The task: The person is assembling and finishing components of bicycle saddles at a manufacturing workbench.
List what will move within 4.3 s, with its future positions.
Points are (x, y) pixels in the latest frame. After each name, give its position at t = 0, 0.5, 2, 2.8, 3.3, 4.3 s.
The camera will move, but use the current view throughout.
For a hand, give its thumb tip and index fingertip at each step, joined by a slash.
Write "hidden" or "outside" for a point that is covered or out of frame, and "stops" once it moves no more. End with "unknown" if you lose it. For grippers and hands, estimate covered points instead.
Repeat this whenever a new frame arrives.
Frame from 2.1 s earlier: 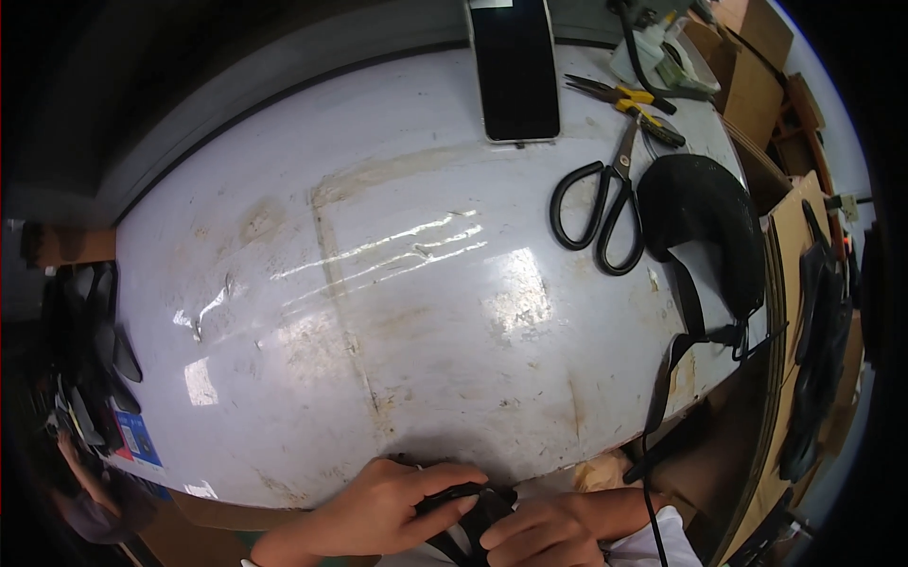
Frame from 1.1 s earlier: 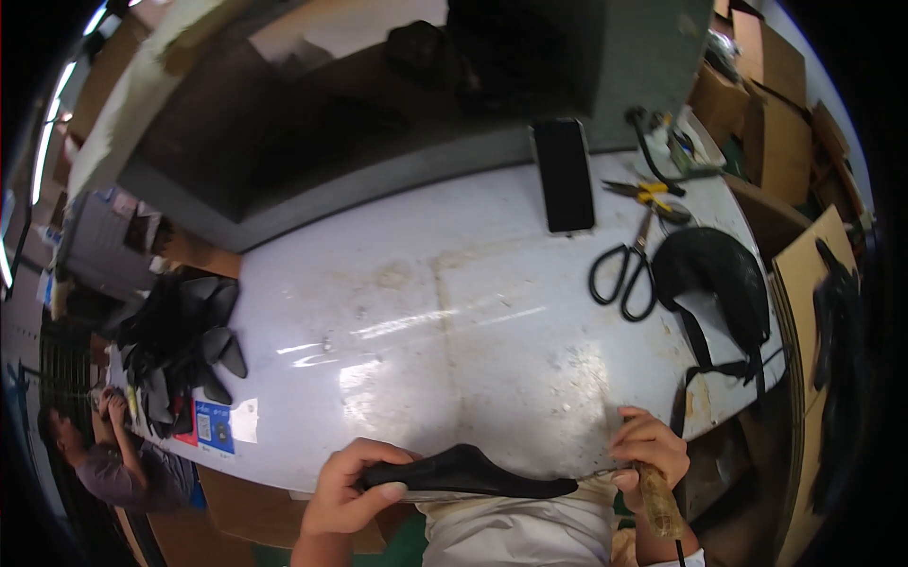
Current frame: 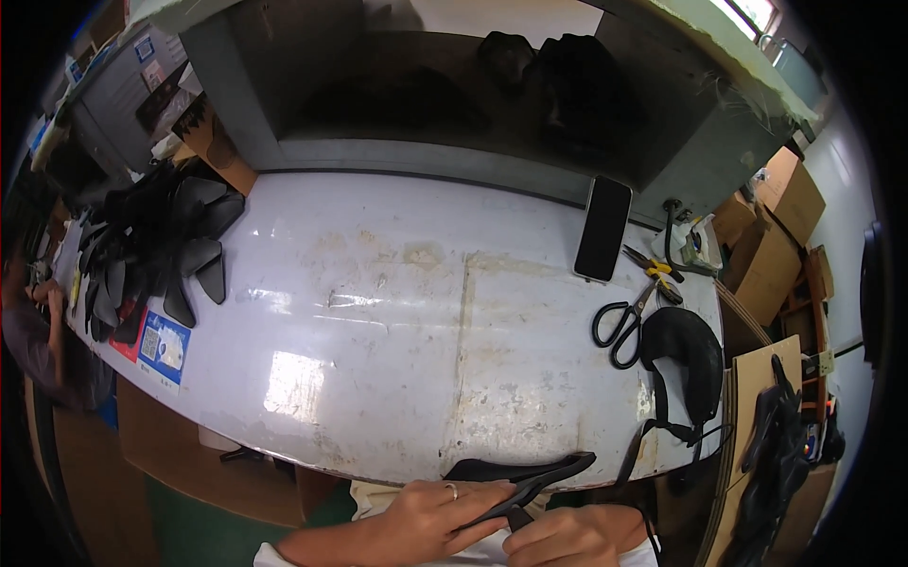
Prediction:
black bicycle saddle: (514, 485) (515, 483) (479, 478) stops
scraper blade with tape-wrapped handle: (528, 527) (539, 522) (479, 542) (486, 541) (496, 533) (506, 519)
left hand: (501, 524)/(510, 489) (505, 519)/(509, 492) (467, 532)/(488, 487) (458, 538)/(486, 491) (453, 533)/(479, 489) (452, 506)/(452, 480)

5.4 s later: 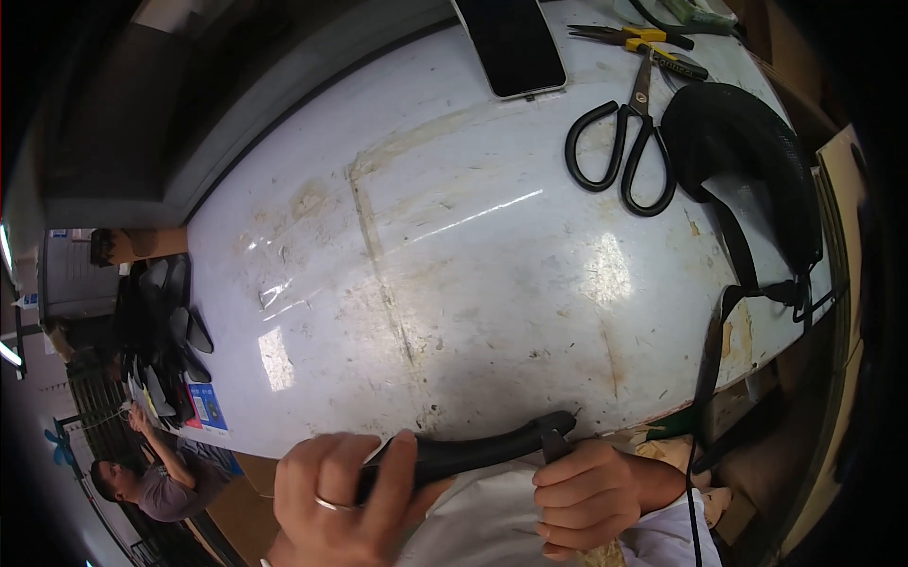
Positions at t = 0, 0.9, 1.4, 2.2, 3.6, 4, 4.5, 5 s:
black bicycle saddle: (451, 456) (444, 463) (442, 464) (398, 493) (455, 407) (508, 481) stops
scraper blade with tape-wrapped handle: (582, 503) (576, 521) (659, 522) (540, 566) (590, 478) (520, 535) (468, 515) (492, 520)
left hand: (435, 465)/(401, 449) (525, 458)/(464, 465) (531, 472)/(467, 475) (427, 520)/(363, 510) (414, 434)/(403, 388) (494, 465)/(490, 432) (507, 477)/(507, 439) (503, 480)/(506, 445)
right hand: (540, 546)/(545, 527) (536, 557)/(537, 538) (607, 549)/(610, 515) (470, 524)/(508, 494) (561, 496)/(567, 477) outside outside outside

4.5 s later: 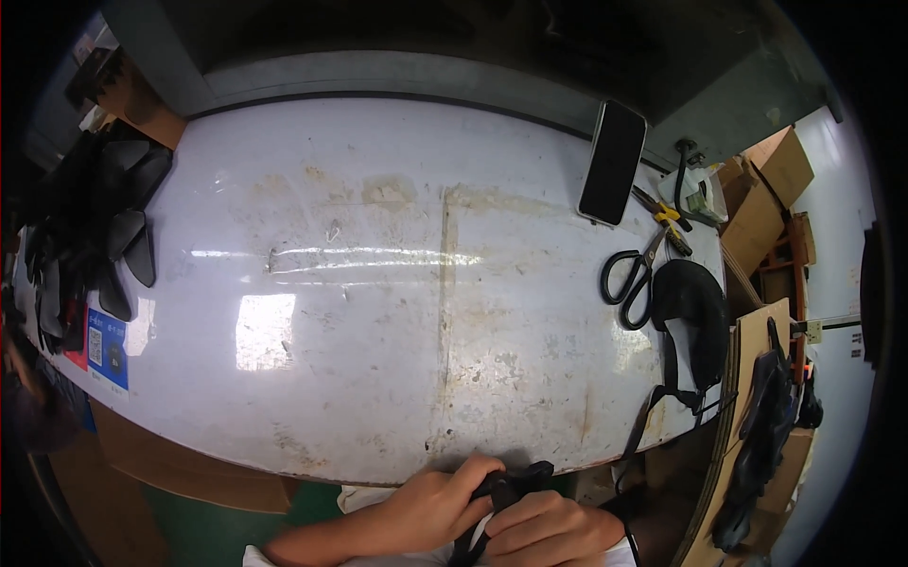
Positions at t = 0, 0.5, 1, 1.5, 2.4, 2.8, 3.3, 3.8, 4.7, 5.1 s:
black bicycle saddle: (494, 499) (500, 501) (491, 501) (484, 499) (511, 499) (521, 496) (531, 500) (534, 503) (529, 505) (526, 508)
scraper blade with tape-wrapped handle: (522, 516) (529, 521) (514, 515) (539, 526) (559, 515) (567, 508) (563, 512) (559, 527) (550, 536) hidden
left hand: (490, 500)/(498, 466) (488, 502)/(497, 471) (474, 503)/(479, 473) (467, 496)/(469, 475) (506, 503)/(486, 486) (519, 507)/(497, 497) (515, 532)/(481, 524) (513, 534)/(478, 526) (523, 532)/(479, 523) (514, 535)/(476, 524)
right hand: outside outside outside outside/(531, 555) outside/(586, 565) outside/(555, 556) outside outside outside outside

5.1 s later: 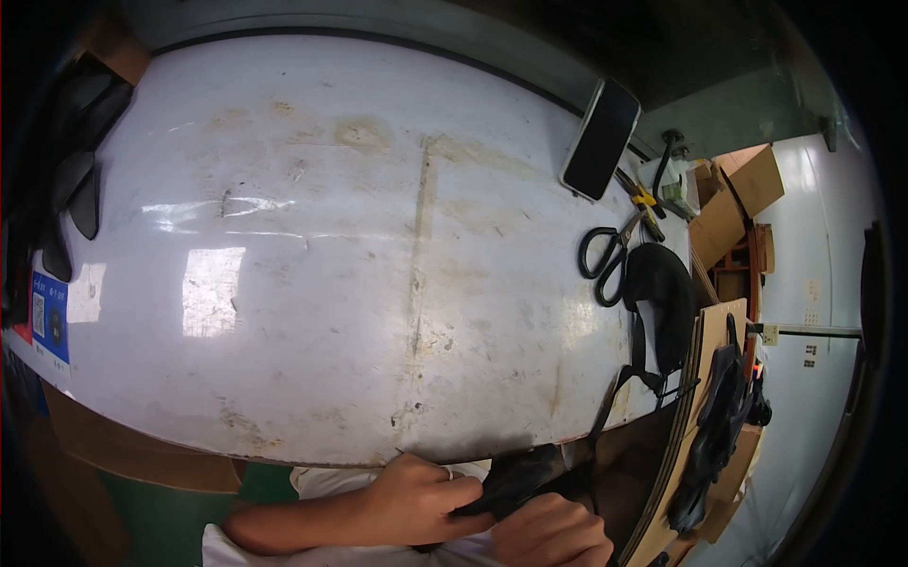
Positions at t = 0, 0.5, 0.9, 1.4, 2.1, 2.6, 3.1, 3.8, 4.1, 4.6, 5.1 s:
black bicycle saddle: (501, 489) (501, 484) (499, 483) (495, 489) (502, 479) (530, 466) (525, 460) (497, 470) (494, 463) (492, 470) (484, 469)
scraper blade with tape-wrapped handle: hidden hidden hidden hidden (609, 506) (604, 523) (630, 506) (538, 528) (549, 525) (543, 521) (545, 508)
left hand: (489, 517)/(449, 507) (482, 515)/(457, 501) (480, 513)/(460, 500) (489, 510)/(492, 483) (488, 527)/(486, 479) (528, 514)/(535, 488) (550, 513)/(548, 456) (497, 507)/(501, 468) (508, 507)/(498, 468) (500, 514)/(508, 462) (497, 510)/(503, 460)
right hand: outside outside outside outside (521, 526)/(556, 472) (527, 531)/(551, 481) (579, 523)/(594, 465) outside outside outside outside/(582, 566)

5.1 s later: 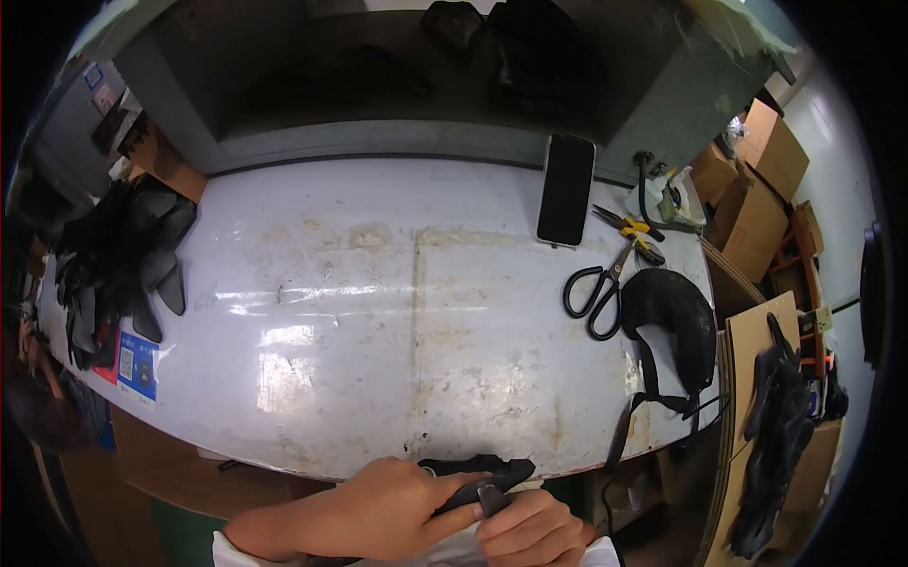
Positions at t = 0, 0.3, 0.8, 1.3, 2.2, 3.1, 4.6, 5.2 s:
black bicycle saddle: (465, 482) (463, 484) (433, 499) (489, 489) (511, 486) (534, 439) (464, 501) (462, 509)
scraper blade with tape-wrapped handle: (502, 510) (489, 521) (495, 524) (454, 557) (565, 534) (557, 564) (470, 516) (469, 524)
left hand: (472, 516)/(487, 478) (465, 518)/(488, 477) outside/(399, 530) outside/(443, 519) (447, 550)/(470, 504) (494, 534)/(506, 464) (491, 505)/(491, 487) (486, 507)/(486, 502)

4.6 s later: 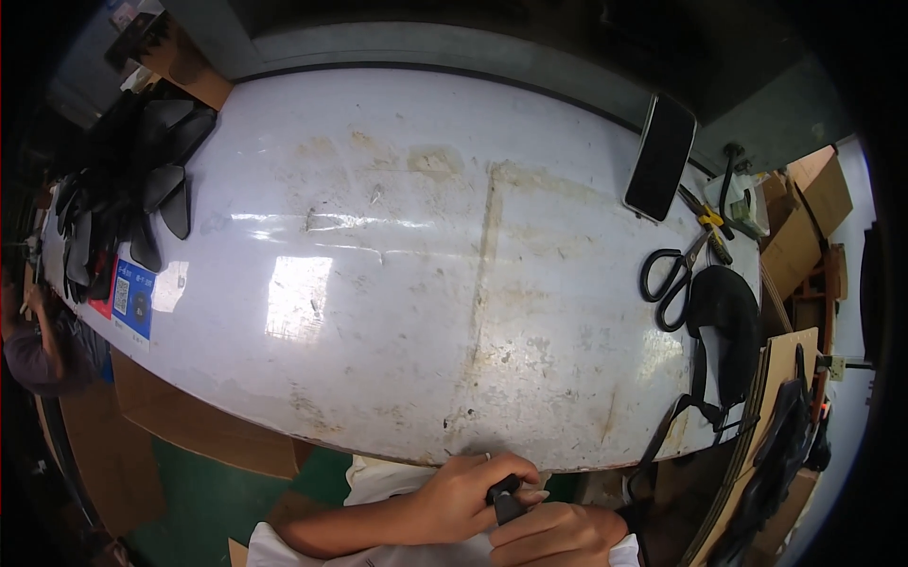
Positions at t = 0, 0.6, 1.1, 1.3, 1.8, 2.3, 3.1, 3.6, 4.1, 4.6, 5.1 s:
black bicycle saddle: (501, 489) (496, 498) (494, 500) (493, 500) (479, 504) (480, 506) (479, 501) (475, 494) (477, 493) (422, 512) (447, 472)
scraper blade with tape-wrapped handle: (515, 516) (514, 521) (528, 528) (525, 510) (526, 507) (527, 509) (532, 521) (519, 505) (564, 532) (589, 353) (589, 353)
left hand: (529, 498)/(533, 478) (523, 499)/(524, 492) (519, 502)/(525, 487) (514, 505)/(526, 487) (506, 510)/(525, 484) (509, 502)/(526, 486) (509, 492)/(525, 474) (502, 485)/(519, 467) (515, 490)/(523, 473) (253, 438)/(340, 456) (377, 513)/(370, 426)
right hand: outside outside outside outside outside outside outside outside outside (501, 502)/(521, 437) (513, 493)/(528, 475)

